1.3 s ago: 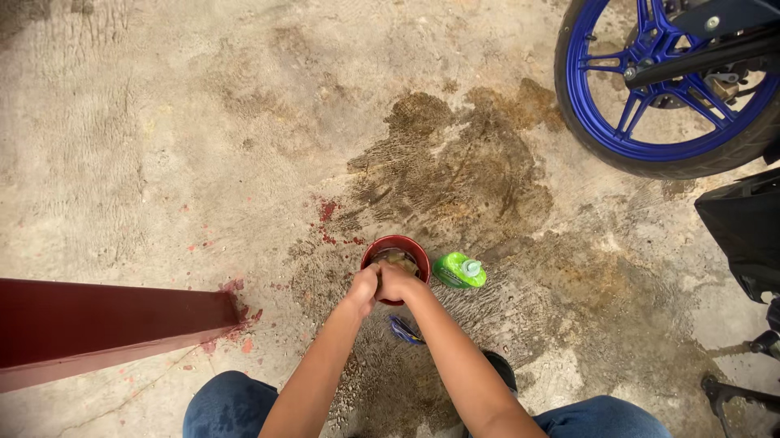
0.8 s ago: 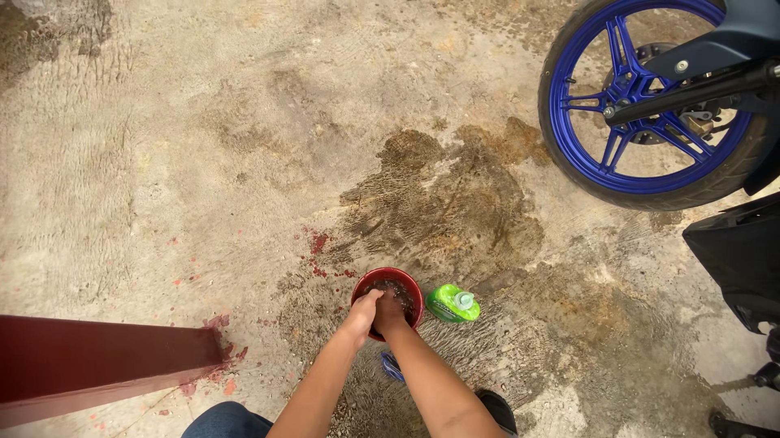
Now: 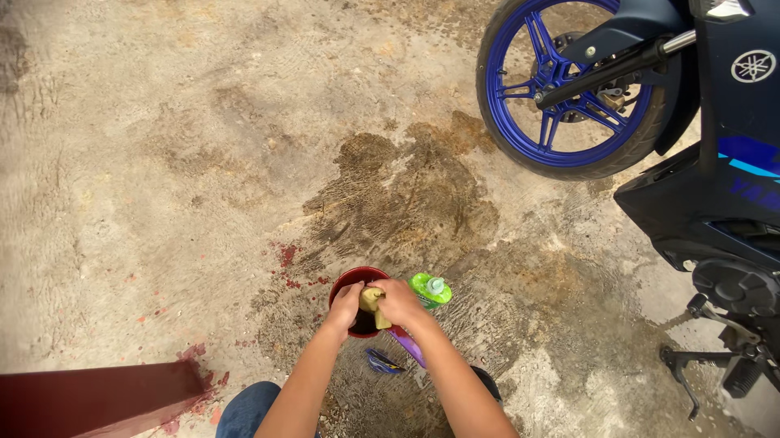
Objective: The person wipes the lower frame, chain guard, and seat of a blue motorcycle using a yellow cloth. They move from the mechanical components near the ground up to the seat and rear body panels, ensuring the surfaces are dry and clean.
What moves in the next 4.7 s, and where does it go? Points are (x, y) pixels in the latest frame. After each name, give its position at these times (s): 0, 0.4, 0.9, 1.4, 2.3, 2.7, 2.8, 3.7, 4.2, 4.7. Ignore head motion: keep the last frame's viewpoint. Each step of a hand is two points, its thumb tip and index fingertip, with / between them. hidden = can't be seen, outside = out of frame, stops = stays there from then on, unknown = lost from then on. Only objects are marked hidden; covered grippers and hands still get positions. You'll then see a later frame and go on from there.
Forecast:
yellow cloth: (374, 305) (372, 286) (364, 289) (363, 290) (360, 293) (358, 288) (360, 285) (359, 289) (362, 276) hidden
left hand: (358, 282)/(360, 285) (368, 277)/(371, 280) (366, 285)/(356, 283) (352, 289)/(355, 286) (349, 272)/(352, 278) (340, 278)/(347, 286) (341, 280)/(349, 287) (348, 289)/(348, 291) (351, 283)/(354, 288) (355, 281)/(356, 276)
right hand: (382, 300)/(370, 289) (384, 289)/(386, 279) (364, 297)/(370, 286) (351, 311)/(357, 293) (357, 287)/(362, 268) (358, 280)/(367, 284) (361, 278)/(370, 283) (366, 280)/(372, 283) (364, 271)/(372, 275) (356, 309)/(356, 285)

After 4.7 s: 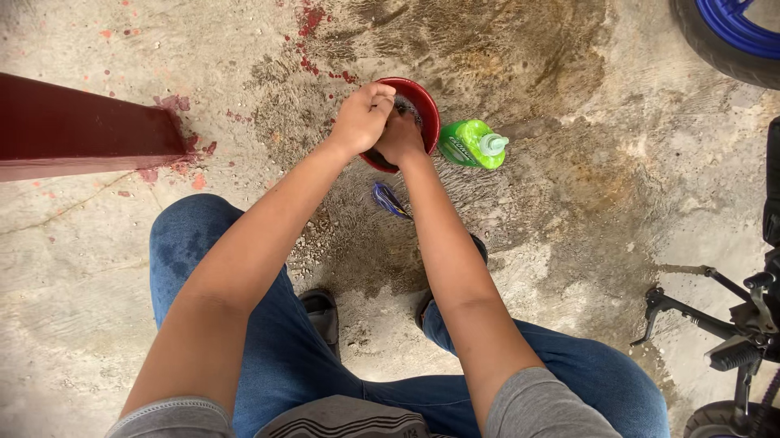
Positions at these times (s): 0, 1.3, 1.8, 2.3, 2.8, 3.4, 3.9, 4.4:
yellow cloth: hidden (394, 111) (397, 114) (402, 110) (398, 130) (426, 143) (558, 287) (519, 307)
left hand: (386, 99)/(390, 92) (397, 105)/(387, 103) (393, 118)/(383, 102) (394, 105)/(388, 99) (377, 91)/(383, 109) (432, 89)/(427, 96) (586, 246)/(577, 247) (552, 295)/(555, 281)
right hand: (374, 134)/(383, 103) (404, 106)/(416, 97) (403, 116)/(418, 98) (411, 109)/(423, 91) (399, 115)/(406, 105) (432, 134)/(452, 123) (585, 288)/(578, 271) (526, 311)/(521, 286)

